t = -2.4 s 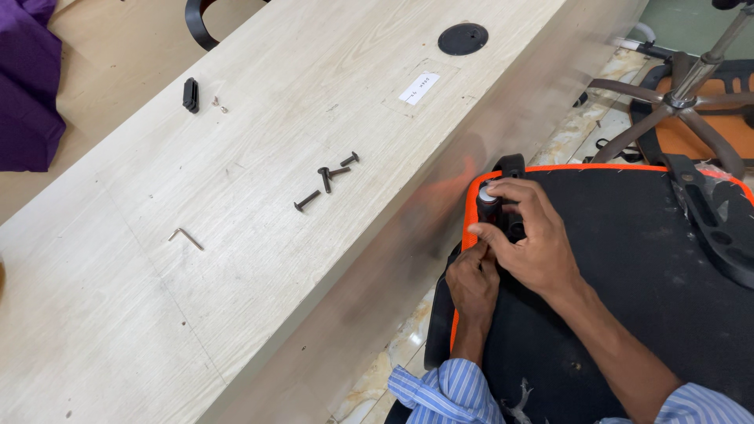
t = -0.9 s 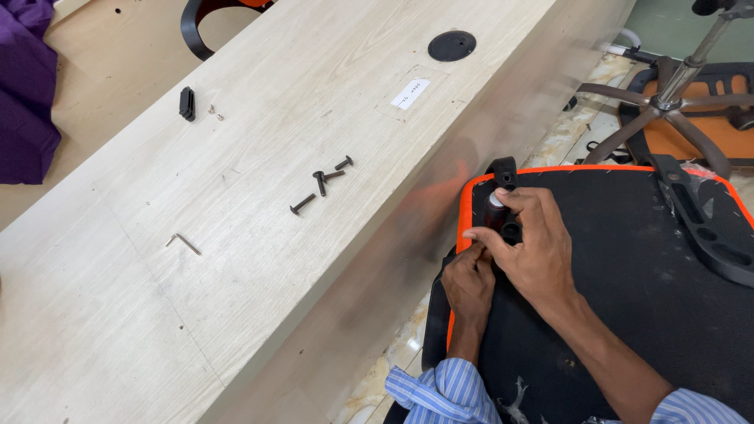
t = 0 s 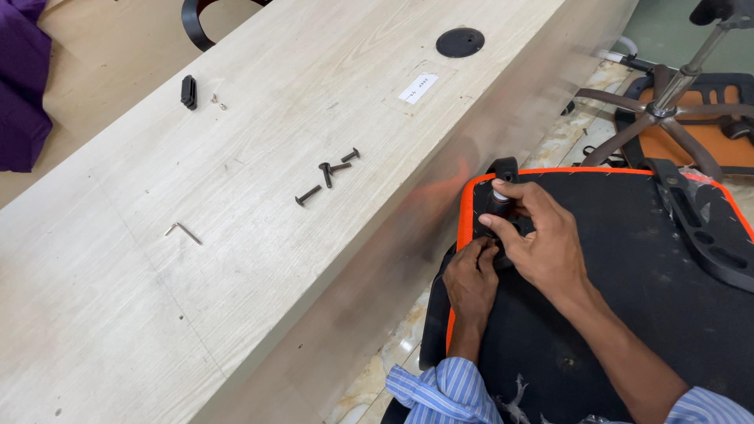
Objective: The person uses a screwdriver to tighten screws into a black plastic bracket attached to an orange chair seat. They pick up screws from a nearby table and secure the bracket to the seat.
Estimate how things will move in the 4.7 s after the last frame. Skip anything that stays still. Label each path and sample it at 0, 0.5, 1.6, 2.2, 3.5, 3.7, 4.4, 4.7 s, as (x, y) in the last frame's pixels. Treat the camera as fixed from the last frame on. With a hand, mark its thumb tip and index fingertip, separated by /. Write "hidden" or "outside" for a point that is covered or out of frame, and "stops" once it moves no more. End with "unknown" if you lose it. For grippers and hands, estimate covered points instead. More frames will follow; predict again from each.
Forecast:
right hand: (483, 218)/(497, 187) (479, 231)/(497, 196) (497, 214)/(504, 182) (498, 220)/(498, 186) (491, 210)/(518, 168) (503, 211)/(512, 175) (496, 207)/(521, 178) (494, 217)/(503, 181)

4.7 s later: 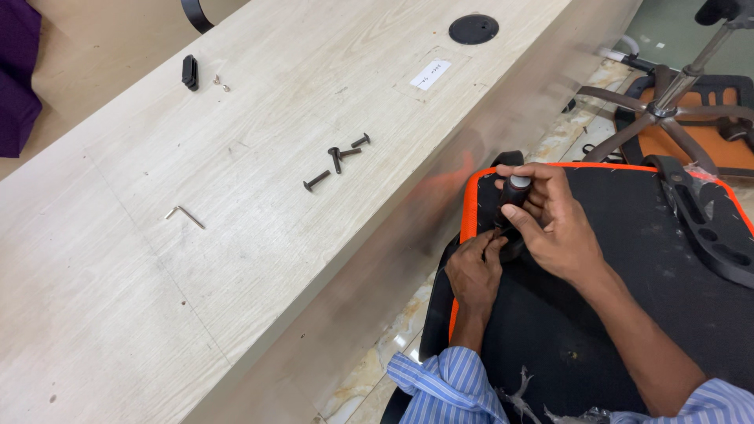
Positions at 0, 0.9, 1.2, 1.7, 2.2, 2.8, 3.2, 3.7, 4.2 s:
left hand: (500, 237)/(498, 231) (500, 239)/(497, 232) (500, 241)/(495, 225) (503, 239)/(497, 232) (494, 240)/(496, 234) (492, 244)/(500, 233) (497, 244)/(496, 233) (496, 241)/(494, 232) (487, 247)/(488, 249)
right hand: (505, 211)/(515, 174) (486, 225)/(505, 177) (506, 212)/(520, 166) (509, 209)/(529, 175) (495, 215)/(522, 171) (495, 224)/(521, 181) (501, 227)/(504, 203) (498, 220)/(518, 196) (489, 231)/(507, 210)

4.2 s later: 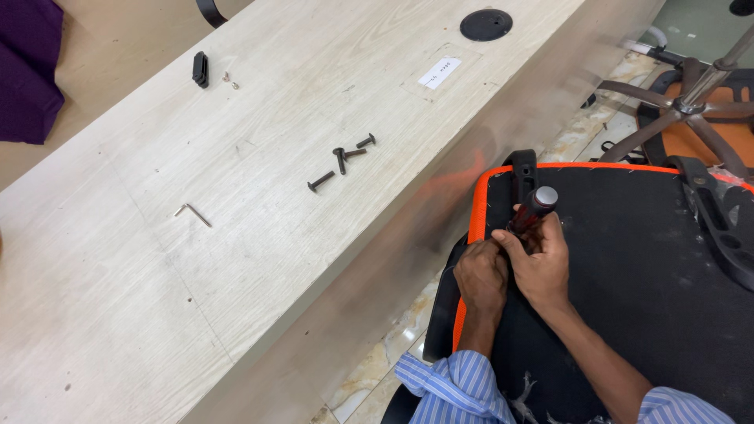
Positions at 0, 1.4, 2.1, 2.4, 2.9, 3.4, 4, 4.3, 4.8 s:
left hand: (496, 250)/(498, 252) (487, 255)/(505, 232) (479, 255)/(495, 221) (493, 255)/(504, 230) (508, 247)/(507, 236) stops
right hand: (498, 235)/(517, 214) (513, 229)/(507, 210) (523, 223)/(537, 205) (519, 226)/(516, 208) (509, 224)/(539, 202) (510, 223)/(521, 192) (515, 219)/(518, 189) (509, 221)/(531, 192) (507, 225)/(526, 199)

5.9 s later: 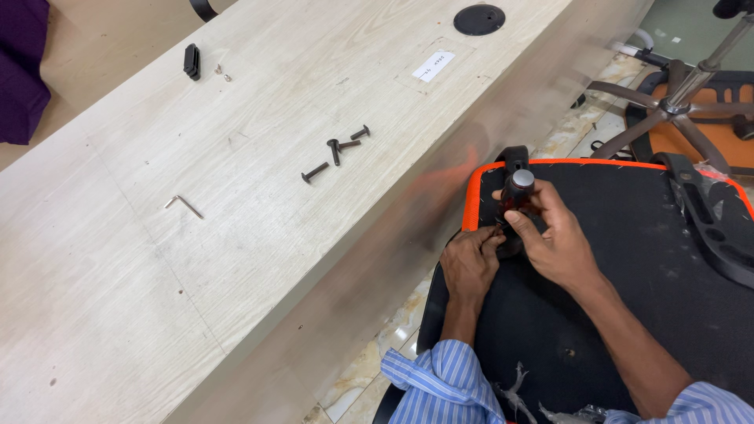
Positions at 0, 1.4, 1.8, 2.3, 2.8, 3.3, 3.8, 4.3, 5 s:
black and red screwdriver: (514, 198) (527, 197) (526, 199) (508, 200) (519, 194) (534, 188) (522, 195) (539, 200) (547, 210)
left hand: (498, 234)/(497, 230) (505, 240)/(496, 230) (499, 240)/(493, 235) (497, 242)/(491, 237) (508, 244)/(493, 237) (512, 239)/(501, 232) (507, 239)/(502, 225) (508, 240)/(500, 232) (509, 245)/(498, 233)
right hand: (503, 215)/(509, 190) (512, 212)/(522, 184) (498, 214)/(528, 201) (500, 218)/(508, 187) (504, 207)/(520, 180) (519, 200)/(539, 173) (511, 207)/(539, 175) (508, 212)/(540, 180) (510, 215)/(535, 179)

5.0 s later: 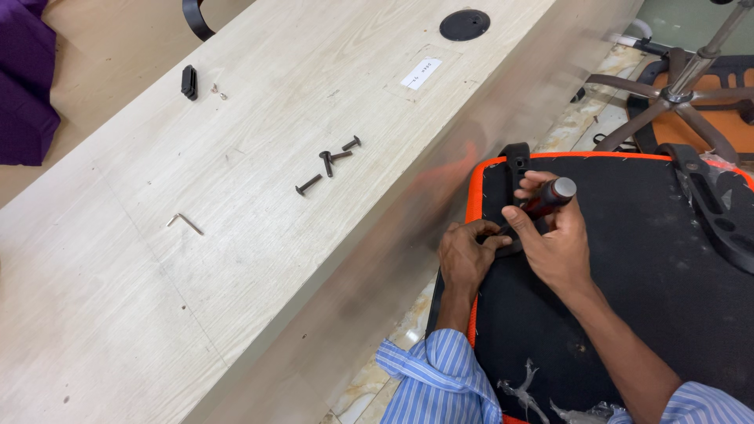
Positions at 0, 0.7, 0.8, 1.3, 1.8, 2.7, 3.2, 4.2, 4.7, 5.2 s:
black and red screwdriver: (541, 204) (517, 193) (524, 193) (529, 192) (535, 201) (529, 194) (526, 192) (518, 199) (528, 203) (511, 199)
right hand: (504, 211)/(527, 174) (502, 212)/(515, 178) (497, 216)/(520, 177) (517, 205)/(527, 177) (502, 212)/(523, 180) (512, 207)/(541, 173) (515, 207)/(526, 174) (501, 214)/(512, 170) (491, 216)/(518, 174) (498, 215)/(505, 176)

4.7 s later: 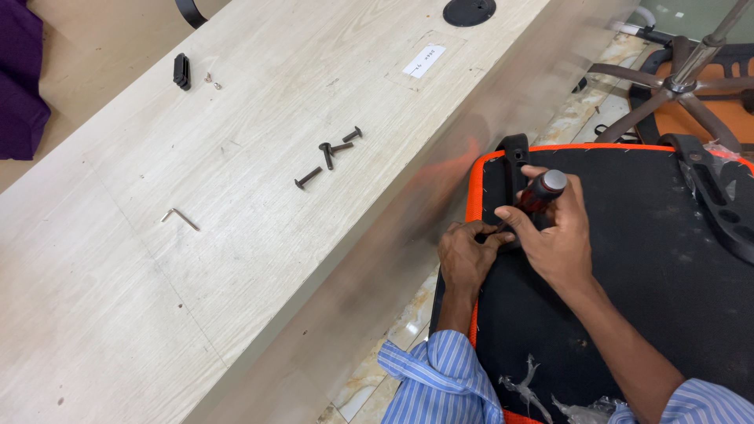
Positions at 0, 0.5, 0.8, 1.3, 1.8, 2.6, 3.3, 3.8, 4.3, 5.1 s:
black and red screwdriver: (535, 199) (518, 196) (505, 201) (517, 207) (515, 202) (559, 187) (560, 187) (490, 187) (457, 204) (513, 211)
black screw: hidden hidden hidden hidden hidden (488, 227) (429, 214) (361, 201) hidden hidden
left hand: (512, 238)/(494, 230) (506, 235)/(502, 226) (505, 238)/(500, 229) (498, 237)/(497, 232) (506, 237)/(503, 223) (493, 226)/(492, 222) (432, 220)/(428, 206) (346, 221)/(353, 192) (327, 196)/(320, 169) (362, 189)/(341, 171)
right hand: (496, 212)/(525, 170) (504, 212)/(512, 172) (499, 218)/(503, 171) (490, 223)/(513, 168) (505, 217)/(508, 177) (542, 192)/(570, 156) (559, 194)/(588, 162) (491, 196)/(518, 166) (445, 213)/(479, 194) (510, 219)/(540, 196)

